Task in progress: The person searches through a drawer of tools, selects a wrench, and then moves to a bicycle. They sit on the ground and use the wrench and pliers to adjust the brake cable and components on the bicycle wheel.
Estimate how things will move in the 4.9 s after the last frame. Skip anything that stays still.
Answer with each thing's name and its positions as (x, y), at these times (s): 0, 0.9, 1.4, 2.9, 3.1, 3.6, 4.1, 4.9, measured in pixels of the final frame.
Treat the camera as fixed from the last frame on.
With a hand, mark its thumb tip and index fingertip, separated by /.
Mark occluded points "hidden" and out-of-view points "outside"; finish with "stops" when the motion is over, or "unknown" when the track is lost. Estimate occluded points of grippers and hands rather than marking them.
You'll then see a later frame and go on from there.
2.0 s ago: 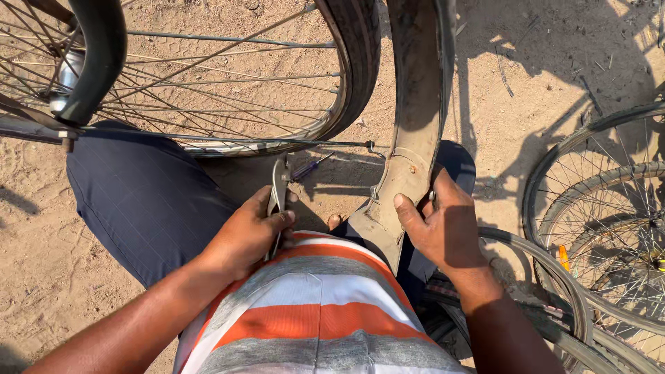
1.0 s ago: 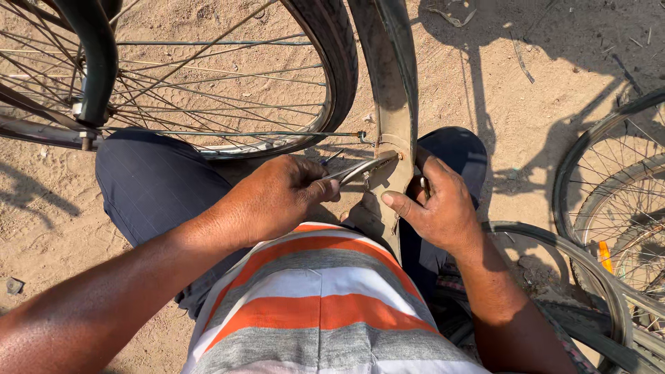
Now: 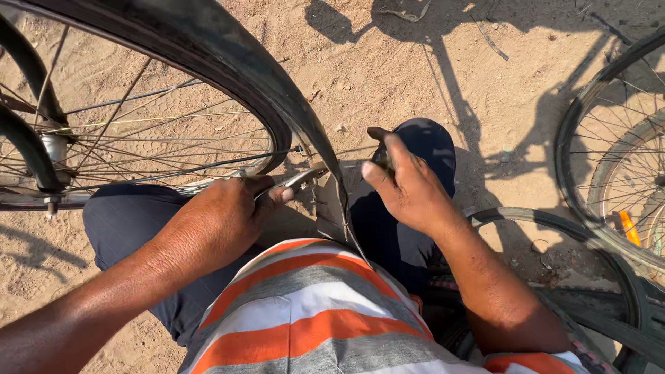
metal pliers: (296, 180) (287, 182) (286, 179) (282, 197) (289, 187) (293, 180) (282, 178) (291, 167)
small open-ended wrench: (380, 156) (357, 160) (341, 168) (373, 150) (378, 147) (372, 151) (370, 149) (329, 155)
black bicycle mudguard: (244, 62) (222, 59) (214, 56) (304, 76) (318, 70) (316, 77) (256, 80) (220, 61)
left hand: (286, 192)/(275, 191) (295, 192)/(269, 196) (289, 196)/(267, 195) (271, 218)/(270, 224) (282, 207)/(274, 215) (291, 192)/(264, 187) (288, 190)/(266, 196) (279, 170)/(260, 182)
right hand: (365, 179)/(376, 138) (349, 168)/(345, 159) (348, 177)/(342, 160) (348, 156)/(347, 147) (359, 155)/(359, 141) (351, 155)/(349, 152) (357, 161)/(361, 150) (346, 150)/(348, 151)

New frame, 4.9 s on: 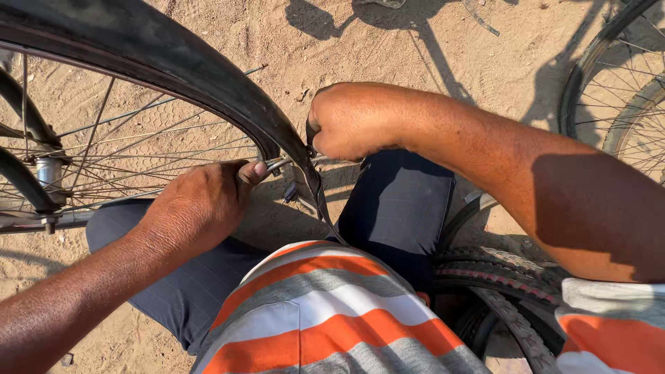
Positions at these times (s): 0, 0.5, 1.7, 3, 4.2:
small open-ended wrench: (311, 149) hidden (301, 116) (320, 74) (329, 133)
black bicycle mudguard: (187, 64) (162, 45) (137, 28) (156, 17) (151, 28)
left hand: (260, 168)/(246, 183) (269, 169)/(244, 192) (267, 162)/(230, 199) (266, 162)/(234, 199) (264, 161)/(239, 185)
right hand: (327, 142)/(331, 143) (319, 150)/(329, 147) (306, 122)/(298, 120) (337, 104)/(320, 92) (310, 142)/(311, 149)

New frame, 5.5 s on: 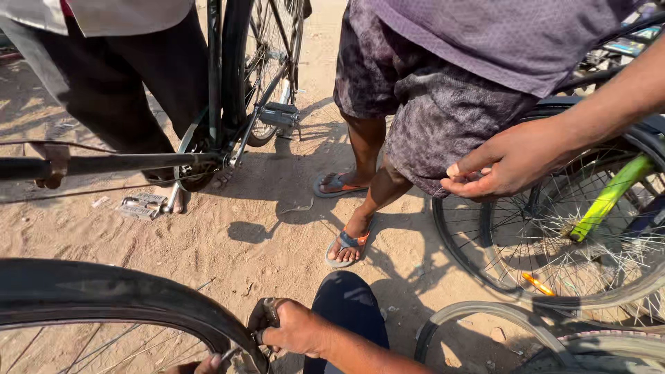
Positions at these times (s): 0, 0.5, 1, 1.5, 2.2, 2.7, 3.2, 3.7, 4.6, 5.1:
metal pliers: hidden hidden (246, 340) (231, 366) (232, 360) (236, 359) (247, 353) outside hidden hidden
small open-ended wrench: hidden hidden (287, 309) (286, 316) (289, 313) (293, 304) (294, 337) (308, 362) (312, 337) hidden
black bicycle mudguard: (130, 291) (124, 282) (119, 274) (124, 282) (149, 279) (160, 283) (179, 286) (186, 291) (186, 278) (137, 273)

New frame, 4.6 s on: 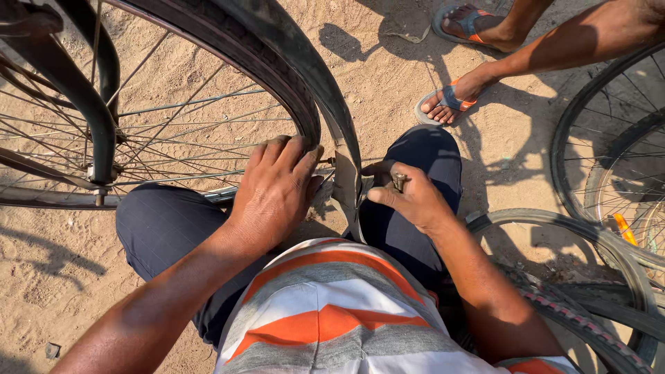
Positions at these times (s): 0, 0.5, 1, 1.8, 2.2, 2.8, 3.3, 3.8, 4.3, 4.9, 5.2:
small open-ended wrench: (399, 183) hidden hidden (352, 128) (354, 127) (349, 122) (348, 123) (346, 119) (336, 120) (415, 120) (390, 79)
black bicycle mudguard: (303, 60) (260, 19) (281, 35) (255, 31) (261, 29) (268, 40) (281, 51) (288, 55) (274, 44) stops
left hand: (314, 188)/(315, 159) (333, 180)/(331, 165) (334, 180)/(328, 172) (315, 170)/(304, 130) (311, 166)/(281, 105) (311, 164)/(296, 110) (313, 161)/(298, 105) (318, 158)/(305, 105) (310, 159)/(305, 113) stops
right hand: (375, 195)/(370, 181) (358, 223)/(337, 196) (372, 236)/(340, 212) (334, 131)/(326, 142) (338, 129)/(329, 140) (333, 120)/(328, 135) (332, 117)/(326, 132) (331, 115)/(330, 134) (325, 112)/(324, 122) (405, 111)/(390, 109) (375, 93)/(367, 91)

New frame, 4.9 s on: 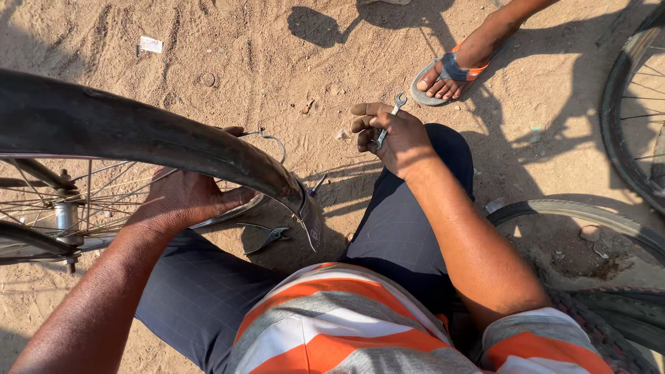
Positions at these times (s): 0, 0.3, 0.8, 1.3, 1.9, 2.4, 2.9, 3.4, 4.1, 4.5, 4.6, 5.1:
small open-ended wrench: (389, 121) (362, 67) (293, 99) (281, 81) (303, 108) (293, 106) (292, 111) (295, 105) (294, 107) (292, 106) (291, 109) (284, 117)
left hand: (256, 194)/(246, 136) (258, 198)/(249, 141) (258, 197)/(251, 153) (254, 194)/(248, 145) (258, 194)/(253, 150) (258, 193)/(249, 145) (259, 193)/(243, 139) (258, 192)/(242, 145) (257, 193)/(242, 139) (259, 193)/(243, 139) (259, 193)/(243, 145) (259, 192)/(246, 148)
right hand: (374, 113)/(356, 112) (347, 87)/(337, 86) (297, 104)/(297, 100) (277, 93)/(281, 92) (272, 129)/(275, 126) (271, 128)/(275, 124) (265, 133)/(276, 130) (263, 128)/(266, 126) (268, 128)/(269, 130) (263, 129)/(280, 135) (263, 127)/(279, 135) (264, 120)/(275, 126)

